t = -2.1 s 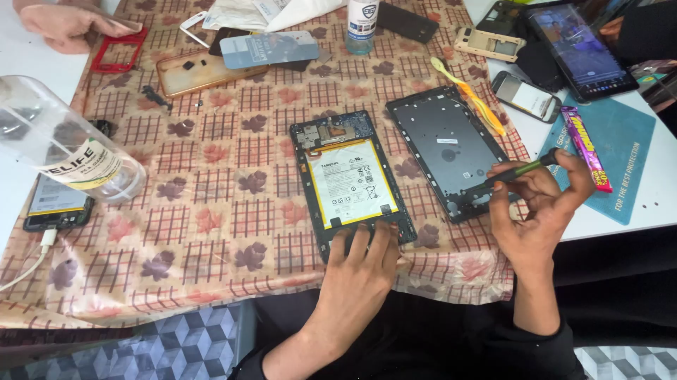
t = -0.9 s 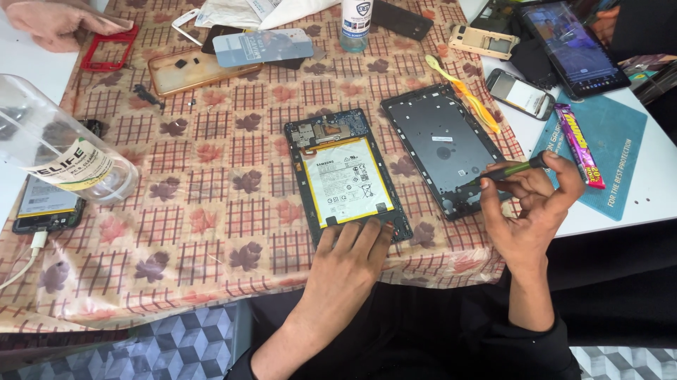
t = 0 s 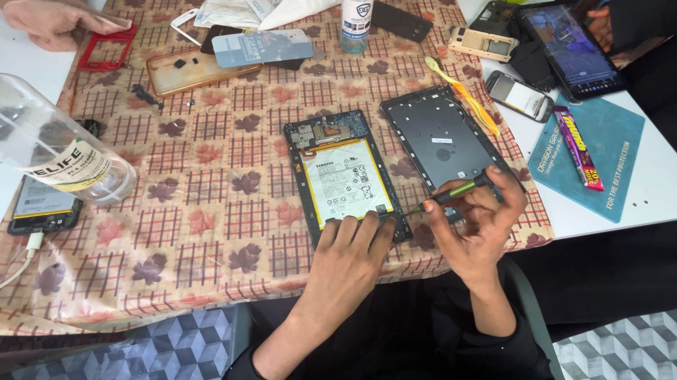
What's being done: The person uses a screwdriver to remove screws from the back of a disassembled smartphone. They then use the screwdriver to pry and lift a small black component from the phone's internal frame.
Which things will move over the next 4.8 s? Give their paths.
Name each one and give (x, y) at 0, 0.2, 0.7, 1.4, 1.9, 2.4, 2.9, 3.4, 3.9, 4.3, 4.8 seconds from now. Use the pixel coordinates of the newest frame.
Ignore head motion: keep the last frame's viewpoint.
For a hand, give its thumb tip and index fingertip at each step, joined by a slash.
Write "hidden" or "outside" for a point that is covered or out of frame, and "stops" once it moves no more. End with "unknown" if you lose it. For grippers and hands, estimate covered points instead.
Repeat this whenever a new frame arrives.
green and black precision screwdriver: (447, 195) (447, 196) (448, 195) (447, 192) (445, 197) (446, 198) (446, 198) (453, 196) (447, 197) (441, 197) (431, 195)
left hand: (376, 247)/(385, 220) (385, 248)/(385, 219) (386, 245)/(385, 219) (383, 237)/(389, 212) (381, 236)/(384, 222) (389, 237)/(382, 224) (390, 237)/(383, 224) (388, 233)/(382, 217) (398, 248)/(387, 220) stops
right hand: (430, 203)/(491, 169) (428, 204)/(491, 171) (430, 202)/(492, 168) (434, 201)/(498, 161) (432, 210)/(492, 164) (432, 211)/(493, 167) (432, 211)/(496, 168) (440, 207)/(508, 174) (433, 207)/(496, 173) (424, 208)/(479, 174) (434, 204)/(457, 174)

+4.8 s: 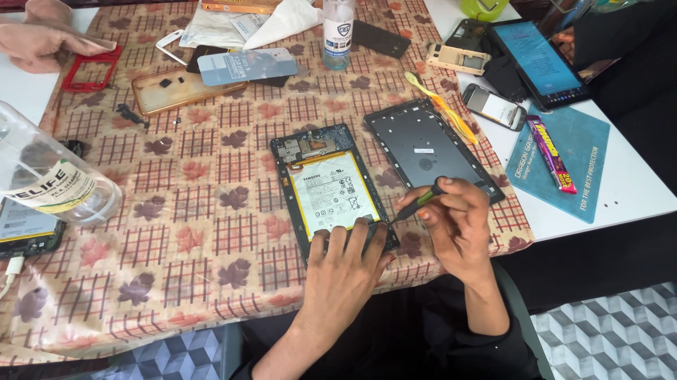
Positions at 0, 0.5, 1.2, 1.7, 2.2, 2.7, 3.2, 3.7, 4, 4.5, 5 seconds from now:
green and black precision screwdriver: (417, 204) (413, 204) (410, 199) (412, 194) (412, 201) (420, 192) (476, 171) (468, 174) (471, 174) (415, 199) (417, 200)
left hand: (388, 258)/(379, 227) (385, 255)/(378, 224) (386, 255)/(377, 226) (385, 256)/(373, 226) (370, 259)/(365, 236) (360, 260)/(365, 236) (353, 262)/(364, 237) (351, 265)/(363, 238) (353, 265)/(364, 240) (360, 261)/(363, 243) (360, 257)/(364, 242)
right hand: (420, 213)/(441, 183) (405, 211)/(437, 186) (408, 212)/(434, 179) (411, 207)/(437, 176) (395, 210)/(439, 178) (412, 202)/(450, 164) (462, 179)/(525, 159) (457, 184)/(511, 155) (454, 180)/(522, 157) (408, 204)/(455, 157) (410, 203)/(458, 157)

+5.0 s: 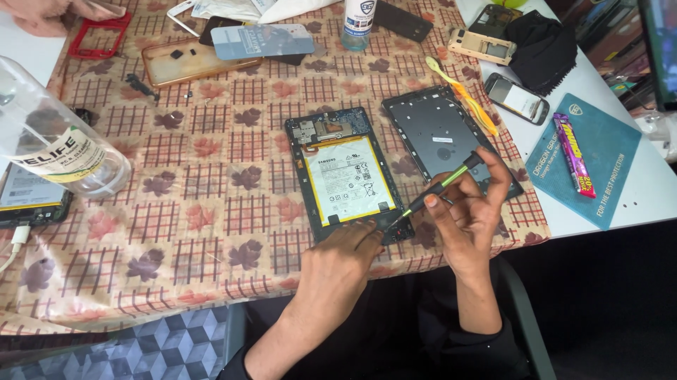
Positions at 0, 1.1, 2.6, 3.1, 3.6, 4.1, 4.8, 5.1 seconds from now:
green and black precision screwdriver: (433, 192) (439, 190) (436, 197) (416, 201) (416, 201) (421, 209) (420, 213) (420, 202)
left hand: (370, 248)/(375, 233) (366, 254)/(377, 230) (383, 251)/(383, 223) (378, 248)/(379, 228) (365, 250)/(376, 224) (361, 260)/(373, 233) (359, 265)/(371, 233) (353, 267)/(368, 238)
right hand: (425, 195)/(479, 150) (432, 193)/(488, 157) (426, 205)/(475, 166) (398, 209)/(435, 173) (408, 213)/(441, 183) (404, 219)/(445, 191) (409, 219)/(450, 201) (419, 217)/(448, 189)

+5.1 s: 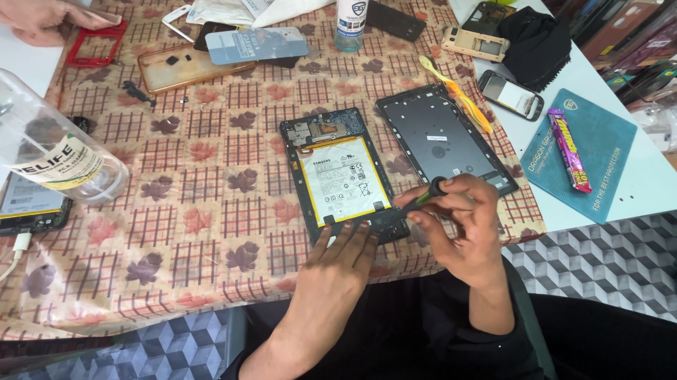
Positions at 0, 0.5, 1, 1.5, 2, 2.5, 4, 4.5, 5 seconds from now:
green and black precision screwdriver: (417, 202) (493, 167) (496, 173) (493, 171) (418, 198) (411, 202) (413, 201) (413, 204) (403, 205)
left hand: (353, 267)/(367, 238) (333, 272)/(353, 237) (334, 275)/(354, 243) (331, 274)/(353, 246) (332, 267)/(348, 241) (330, 264)/(345, 242) (342, 267)/(352, 235) (339, 267)/(351, 236) (336, 270)/(348, 239)
right hand: (416, 216)/(443, 188) (469, 172)/(542, 155) (481, 184)/(547, 154) (481, 179)/(548, 155) (408, 210)/(465, 172) (398, 213)/(449, 171) (401, 211)/(454, 168) (402, 214)/(454, 174) (392, 220)/(439, 175)

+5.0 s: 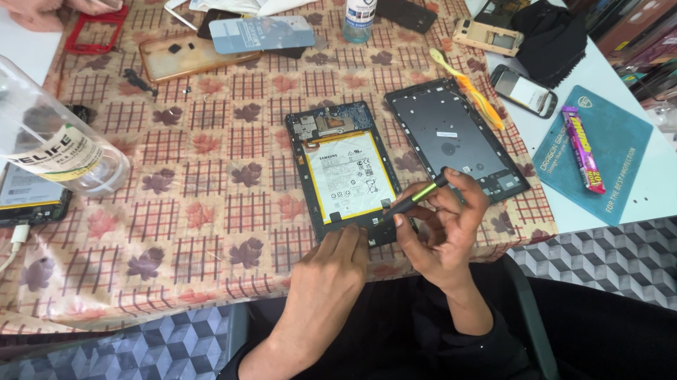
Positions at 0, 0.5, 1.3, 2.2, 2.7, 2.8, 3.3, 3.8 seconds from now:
green and black precision screwdriver: (410, 201) (442, 175) (454, 158) (434, 192) (428, 199) (428, 200) (432, 202) (437, 208)
left hand: (339, 266)/(351, 234) (345, 237)/(353, 211) (325, 191)/(326, 186) (334, 222)/(334, 219) (335, 234)/(339, 222) (337, 232)/(339, 221) (343, 233)/(344, 224) (338, 240)/(345, 226)
right hand: (398, 215)/(449, 169) (424, 186)/(508, 143) (424, 182)/(426, 154) (411, 201)/(415, 191) (411, 204)/(418, 188) (410, 206)/(419, 188) (419, 216)/(471, 184) (420, 220)/(515, 187)

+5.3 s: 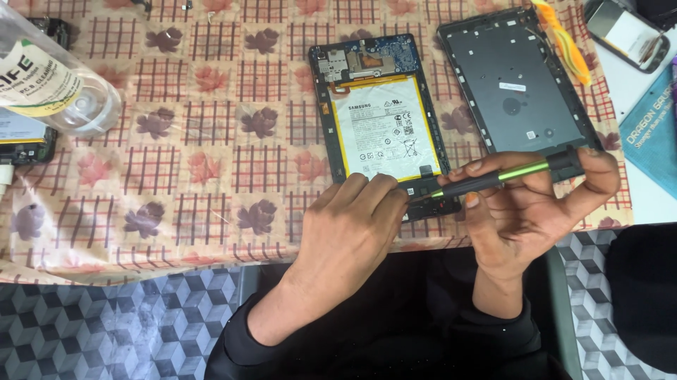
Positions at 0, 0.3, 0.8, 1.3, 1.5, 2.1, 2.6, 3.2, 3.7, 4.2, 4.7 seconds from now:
green and black precision screwdriver: (491, 180) (487, 180) (481, 182) (471, 180) (458, 186) (440, 191) (432, 189) (434, 190) (441, 219) (448, 208) (595, 165)
left hand: (398, 207)/(394, 204) (399, 208)/(393, 203) (383, 214)/(396, 195) (381, 218)/(391, 200) (381, 218)/(389, 201) (340, 241)/(355, 217) (343, 235)/(352, 223) (345, 236)/(354, 226) (341, 234)/(353, 223) (338, 234)/(350, 225) (352, 232)/(356, 210)
right hand: (469, 187)/(569, 159) (464, 189)/(567, 160) (464, 193)/(562, 158) (450, 192)/(509, 154) (455, 198)/(516, 155) (409, 202)/(478, 166) (415, 210)/(456, 165) (411, 206)/(474, 180) (426, 226)/(474, 206) (408, 207)/(497, 202) (552, 166)/outside

